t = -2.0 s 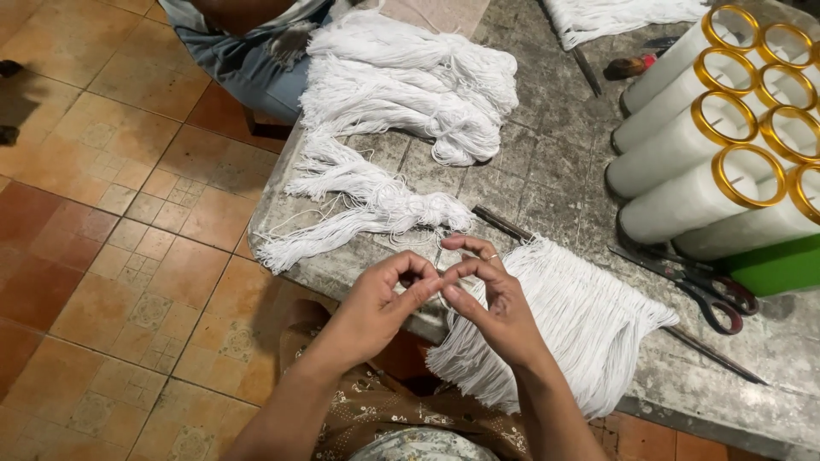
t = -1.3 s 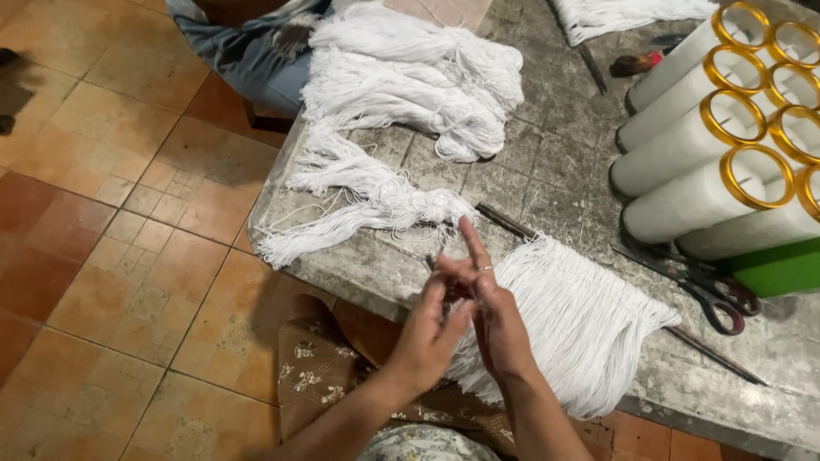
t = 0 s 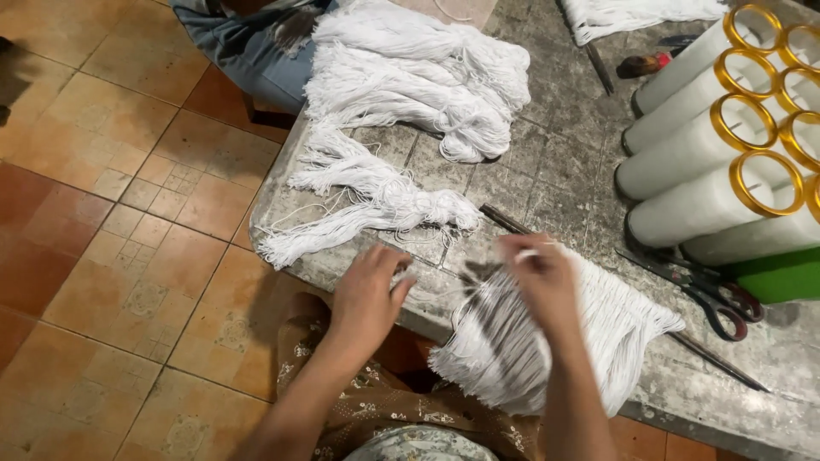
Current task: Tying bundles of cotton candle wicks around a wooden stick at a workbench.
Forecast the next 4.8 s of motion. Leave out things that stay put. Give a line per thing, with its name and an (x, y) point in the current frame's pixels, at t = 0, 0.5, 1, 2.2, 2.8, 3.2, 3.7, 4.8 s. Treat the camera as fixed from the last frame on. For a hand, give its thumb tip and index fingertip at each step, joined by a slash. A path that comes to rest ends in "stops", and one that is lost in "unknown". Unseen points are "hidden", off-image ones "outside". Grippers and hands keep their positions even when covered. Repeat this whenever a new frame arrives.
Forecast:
thin bunch of white wick strands: (468, 266) (441, 242) (508, 432) (488, 264) (511, 266) (502, 274) (500, 268) (463, 273)
left hand: (413, 282)/(409, 265) (425, 242)/(430, 231) (430, 222)/(430, 200) (355, 250)/(360, 242) (413, 256)/(409, 259) (394, 254)/(392, 257) (388, 246)/(384, 248) (461, 273)/(465, 229)
right hand: (502, 254)/(503, 237) (445, 246)/(452, 245) (543, 371)/(554, 374) (599, 250)/(616, 246) (606, 252)/(616, 250) (598, 252)/(607, 248) (602, 252)/(611, 251) (444, 285)/(455, 273)

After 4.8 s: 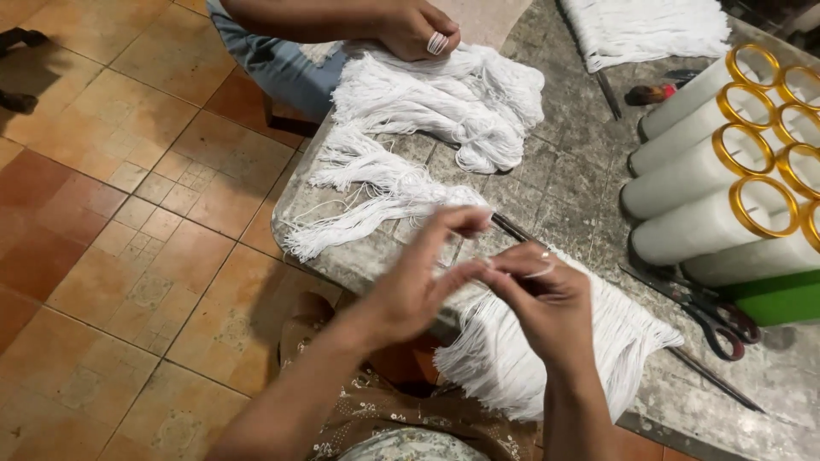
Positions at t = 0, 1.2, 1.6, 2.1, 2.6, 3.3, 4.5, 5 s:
thin bunch of white wick strands: (487, 269) (464, 277) (449, 264) (480, 301) (489, 306) (506, 278) (490, 273) (496, 273)
left hand: (488, 267)/(491, 228) (465, 287)/(461, 286) (441, 272)/(444, 270) (484, 295)/(499, 282) (509, 279)/(507, 273) (502, 272)/(497, 271) stops
right hand: (467, 280)/(478, 270) (462, 268)/(465, 261) (455, 268)/(452, 249) (470, 305)/(464, 283) (509, 289)/(511, 281) (506, 283)/(505, 283) (513, 269)/(502, 273) (490, 282)/(490, 277)

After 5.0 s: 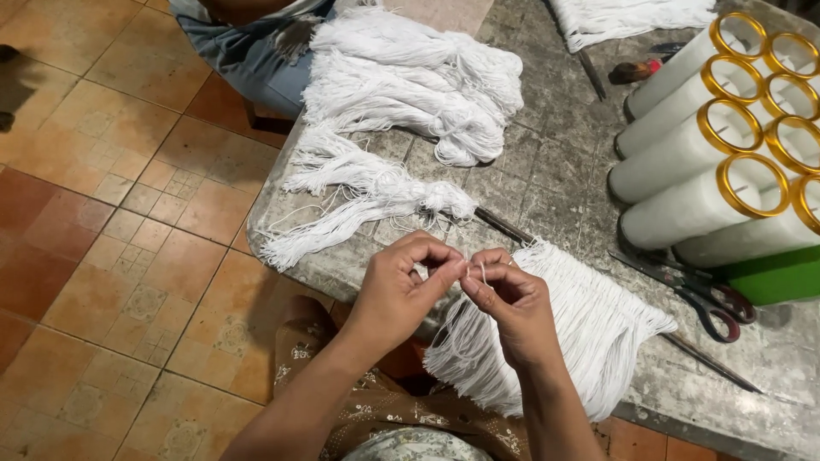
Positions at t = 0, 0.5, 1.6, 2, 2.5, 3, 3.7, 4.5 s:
thin bunch of white wick strands: (466, 271) (466, 277) (494, 272) (489, 268) (469, 271) (430, 233) (550, 346) (463, 266)
left hand: (465, 268)/(466, 270) (459, 280)/(458, 280) (485, 285)/(481, 282) (489, 284)/(477, 287) (371, 293)/(372, 304) (419, 232)/(419, 224) (440, 230)/(459, 226) (370, 265)/(371, 256)
right hand: (463, 280)/(463, 274) (481, 273)/(472, 262) (549, 244)/(494, 217) (541, 245)/(491, 223) (597, 238)/(583, 226) (439, 226)/(444, 220) (516, 356)/(540, 371) (540, 241)/(543, 242)

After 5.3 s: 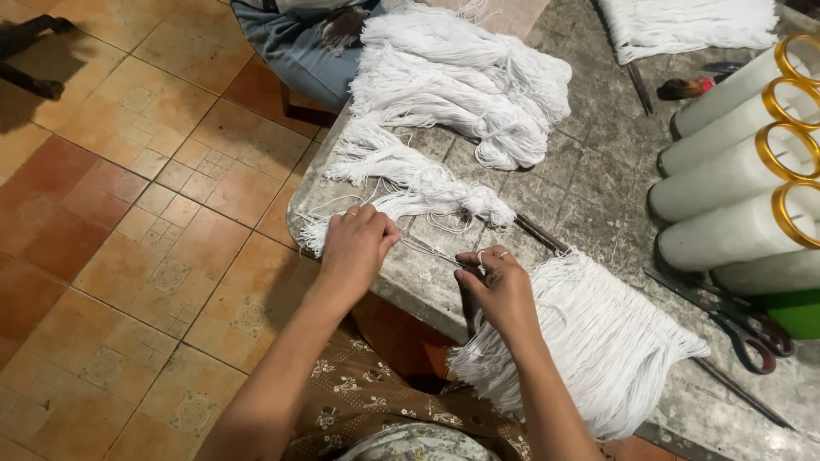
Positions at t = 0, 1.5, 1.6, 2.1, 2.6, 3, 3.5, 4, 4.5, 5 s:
thin bunch of white wick strands: (436, 252) (523, 254) (525, 244) (501, 268) (476, 283) (487, 309) (493, 298) (506, 282) (499, 280) (486, 280)
left hand: (395, 243)/(389, 240) (467, 267)/(483, 276) (439, 251)/(454, 255) (474, 255)/(479, 251) (485, 301)/(490, 300) (493, 295)/(503, 290) (485, 296)/(492, 256) (492, 289)/(489, 286) (493, 285)/(495, 277) (472, 267)/(478, 266)
right hand: (457, 279)/(460, 258) (577, 234)/(577, 253) (617, 235)/(615, 243) (514, 274)/(528, 278) (472, 296)/(462, 276) (514, 315)/(522, 297) (514, 293)/(511, 289) (504, 282)/(501, 280) (501, 287)/(505, 291) (497, 289)/(493, 292)

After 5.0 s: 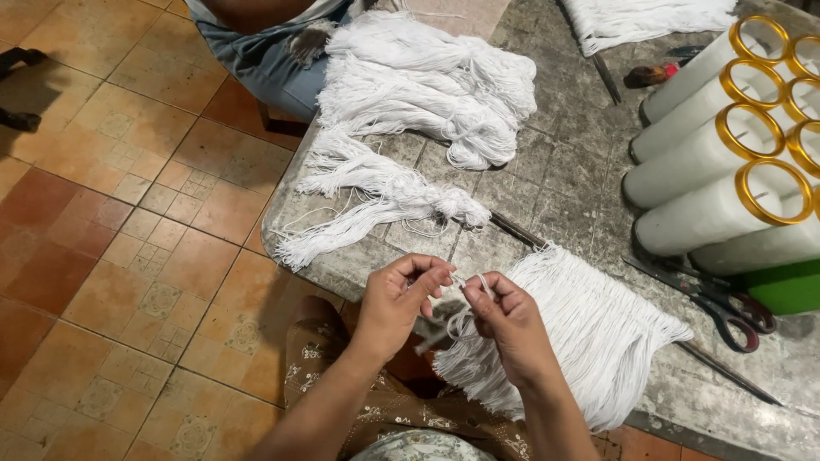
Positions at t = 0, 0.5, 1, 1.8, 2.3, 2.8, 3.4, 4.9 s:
small bundle of white cotton wicks: (391, 195) (391, 195) (391, 195) (378, 187) (428, 251) (390, 219) (436, 203) (368, 217)
thin bunch of white wick strands: (459, 284) (463, 288) (467, 283) (492, 271) (491, 265) (500, 262) (544, 192) (533, 320)
left hand: (443, 273)/(450, 271) (455, 287)/(455, 293) (464, 282)/(460, 280) (423, 220)/(430, 179) (412, 249)/(417, 235) (334, 228)/(327, 185) (383, 216)/(393, 171) (411, 226)/(429, 212)
right hand: (470, 292)/(468, 295) (484, 281)/(478, 290) (464, 295)/(466, 308) (502, 262)/(494, 240) (451, 218)/(463, 222) (483, 231)/(508, 227) (502, 225)/(497, 198) (516, 346)/(538, 357)

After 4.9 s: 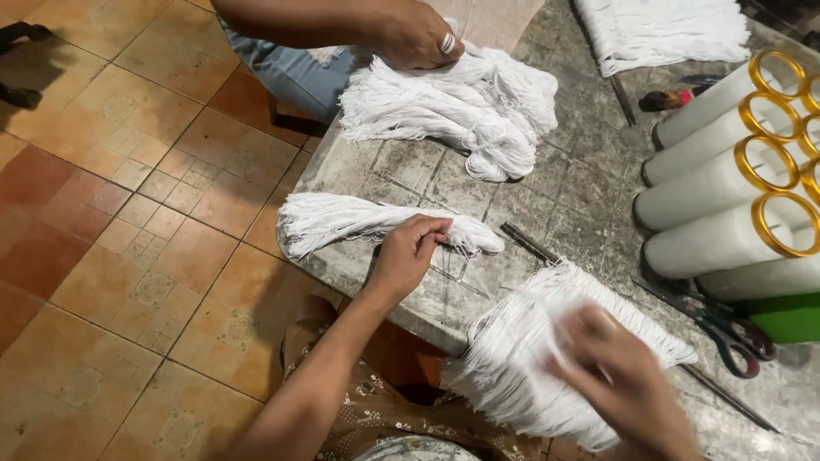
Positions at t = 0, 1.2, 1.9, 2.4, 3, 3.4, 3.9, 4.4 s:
thin bunch of white wick strands: (557, 339) (487, 292) (419, 265) (456, 279) (444, 272) (476, 283) (526, 253) (489, 294)
left hand: (430, 235)/(449, 222) (389, 262)/(395, 253) (366, 280)/(369, 276) (432, 284)/(427, 287) (414, 281)/(406, 284) (473, 278)/(471, 228) (392, 249)/(397, 247) (460, 269)/(465, 262)
right hand: (540, 364)/(560, 376) (637, 275)/(634, 313) (450, 273)/(462, 275) (473, 282)/(481, 283) (467, 281)/(478, 282) (457, 296)/(465, 284) (641, 257)/(644, 261) (539, 272)/(518, 259)

